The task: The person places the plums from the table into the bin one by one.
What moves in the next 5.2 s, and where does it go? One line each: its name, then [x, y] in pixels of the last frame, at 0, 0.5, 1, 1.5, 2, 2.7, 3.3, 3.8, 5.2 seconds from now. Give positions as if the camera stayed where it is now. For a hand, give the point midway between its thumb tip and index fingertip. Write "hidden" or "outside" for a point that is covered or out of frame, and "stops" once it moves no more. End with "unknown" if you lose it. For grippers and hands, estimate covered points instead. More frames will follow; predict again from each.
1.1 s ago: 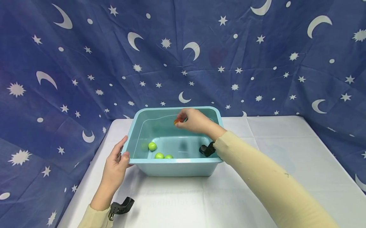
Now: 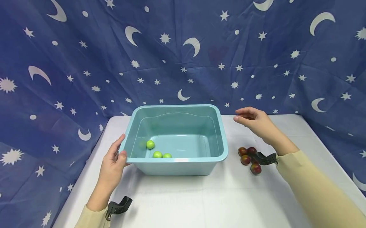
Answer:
dark red plum with a yellow patch: [252, 151] [252, 151] [252, 151] [251, 151] [251, 151] [253, 149] [253, 132] [244, 118] [200, 97]
right hand: [234, 116] [246, 133] [250, 142] [250, 148] [251, 149] [253, 147] [253, 131] [245, 117] [199, 96]

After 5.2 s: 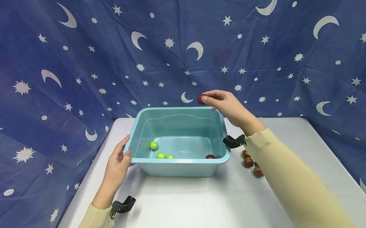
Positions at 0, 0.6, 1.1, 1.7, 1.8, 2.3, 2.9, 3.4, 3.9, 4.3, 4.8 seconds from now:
dark red plum with a yellow patch: [202, 99] [176, 111] [175, 123] [185, 154] stops
right hand: [201, 99] [178, 110] [177, 124] [177, 123] [178, 121] [201, 107] [240, 120] [255, 142] [257, 153] [257, 156] [257, 158]

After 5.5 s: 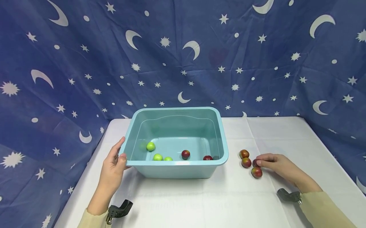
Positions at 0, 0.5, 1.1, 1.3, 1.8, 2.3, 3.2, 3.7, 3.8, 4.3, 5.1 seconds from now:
deep red plum: [256, 163] [257, 161] [258, 157] [259, 154] [257, 139] [251, 127] [233, 113] [215, 107] [212, 107] [190, 107] [174, 123]
right hand: [255, 161] [257, 158] [258, 156] [258, 153] [258, 138] [251, 126] [232, 112] [216, 106] [212, 106] [189, 105] [174, 125]

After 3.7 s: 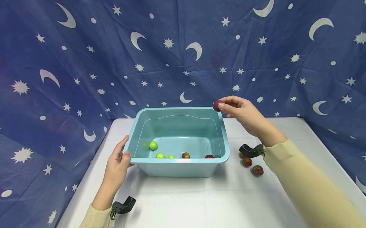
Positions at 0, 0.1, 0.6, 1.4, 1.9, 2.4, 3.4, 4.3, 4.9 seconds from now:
deep red plum: [217, 106] [214, 106] [193, 105] [177, 122] [179, 127] [166, 137] stops
right hand: [218, 105] [214, 105] [192, 105] [177, 124] [179, 128] [182, 121] [231, 115] [254, 155] [254, 165]

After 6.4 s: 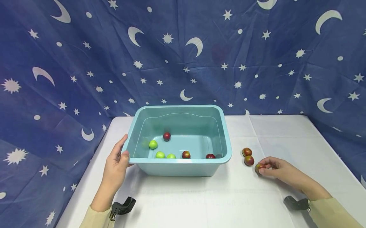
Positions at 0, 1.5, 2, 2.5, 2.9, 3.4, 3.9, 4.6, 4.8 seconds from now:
red and yellow-green plum: [260, 168] [257, 139] [257, 135] [258, 132] [256, 126] [239, 112] [218, 99] [185, 108] [180, 115]
right hand: [258, 168] [256, 140] [255, 134] [256, 132] [255, 125] [238, 112] [216, 101] [183, 110] [178, 117]

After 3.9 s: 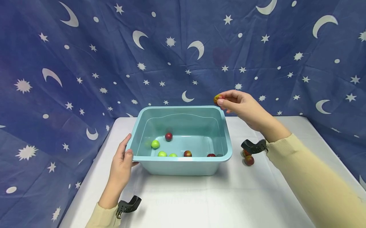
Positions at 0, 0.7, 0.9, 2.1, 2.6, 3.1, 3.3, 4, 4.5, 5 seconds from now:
red and yellow-green plum: [218, 99] [187, 108] [182, 115] [165, 145] stops
right hand: [217, 101] [185, 110] [181, 117] [182, 124] [200, 110] [230, 118] [237, 128] [246, 145] [246, 150] [245, 150]

